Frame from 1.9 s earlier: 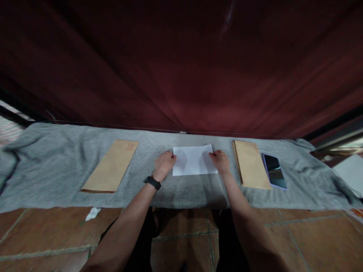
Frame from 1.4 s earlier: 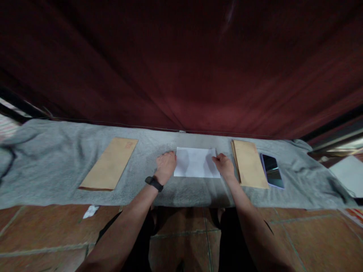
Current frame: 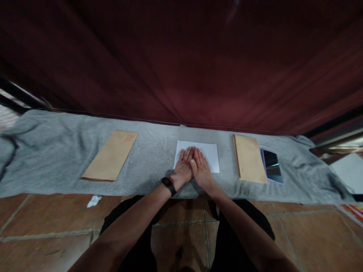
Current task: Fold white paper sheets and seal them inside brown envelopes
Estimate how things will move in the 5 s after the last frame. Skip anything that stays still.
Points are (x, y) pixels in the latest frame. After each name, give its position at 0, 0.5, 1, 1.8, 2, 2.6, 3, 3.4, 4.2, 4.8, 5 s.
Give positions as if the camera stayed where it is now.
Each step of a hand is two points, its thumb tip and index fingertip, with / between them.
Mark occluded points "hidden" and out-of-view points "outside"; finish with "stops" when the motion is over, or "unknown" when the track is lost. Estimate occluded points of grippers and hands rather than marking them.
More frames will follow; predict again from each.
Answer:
left hand: (195, 165)/(199, 153) (190, 160)/(188, 149) (182, 158)/(178, 147) (196, 155)/(195, 145) (193, 154)/(190, 143) (188, 155)/(185, 143) (194, 167)/(195, 154) unknown
right hand: (192, 162)/(195, 150) (197, 164)/(201, 153) (207, 163)/(212, 153) (200, 153)/(202, 145) (202, 153)/(206, 145) (208, 157)/(213, 148) (199, 168)/(201, 157) (204, 164)/(208, 154) (210, 165)/(213, 155) stops

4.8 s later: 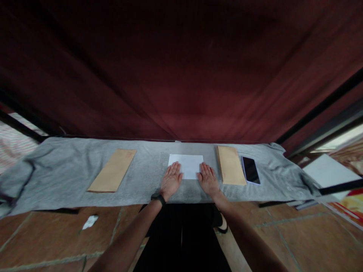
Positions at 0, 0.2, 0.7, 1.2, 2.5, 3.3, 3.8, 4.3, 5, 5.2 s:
left hand: (181, 175)/(181, 165) (181, 175)/(180, 165) (181, 175)/(180, 166) (182, 174)/(182, 166) (185, 165)/(185, 157) (174, 168)/(170, 160) (184, 186)/(184, 174) (181, 187)/(177, 174) (181, 186)/(177, 174) (190, 175)/(187, 164)
right hand: (199, 174)/(201, 165) (199, 174)/(201, 165) (200, 174)/(202, 165) (186, 176)/(185, 167) (187, 163)/(188, 157) (202, 166)/(207, 159) (189, 183)/(191, 172) (192, 175)/(195, 166) (195, 164)/(200, 157) (195, 165)/(200, 157)

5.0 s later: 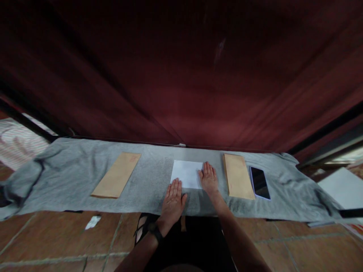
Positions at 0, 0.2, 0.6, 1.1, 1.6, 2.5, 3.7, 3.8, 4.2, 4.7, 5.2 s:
left hand: (185, 195)/(181, 182) (195, 184)/(192, 172) (194, 171)/(189, 162) (182, 177)/(177, 168) (182, 178)/(177, 167) (183, 178)/(177, 167) (179, 183)/(186, 179) unknown
right hand: (200, 172)/(205, 164) (200, 173)/(205, 164) (200, 172)/(205, 164) (201, 172)/(205, 164) (192, 185)/(196, 174) (208, 181)/(208, 183) (208, 188)/(207, 182) (209, 186)/(208, 182) (208, 185)/(207, 185) unknown

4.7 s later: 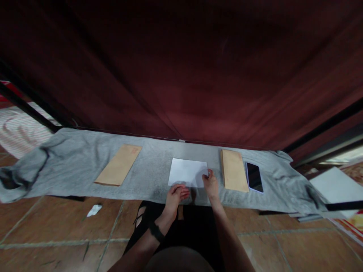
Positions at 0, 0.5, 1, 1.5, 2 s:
left hand: (184, 187)/(187, 187) (189, 188)/(189, 177) (190, 184)/(191, 174) (189, 184)/(192, 173) (179, 179)/(178, 168)

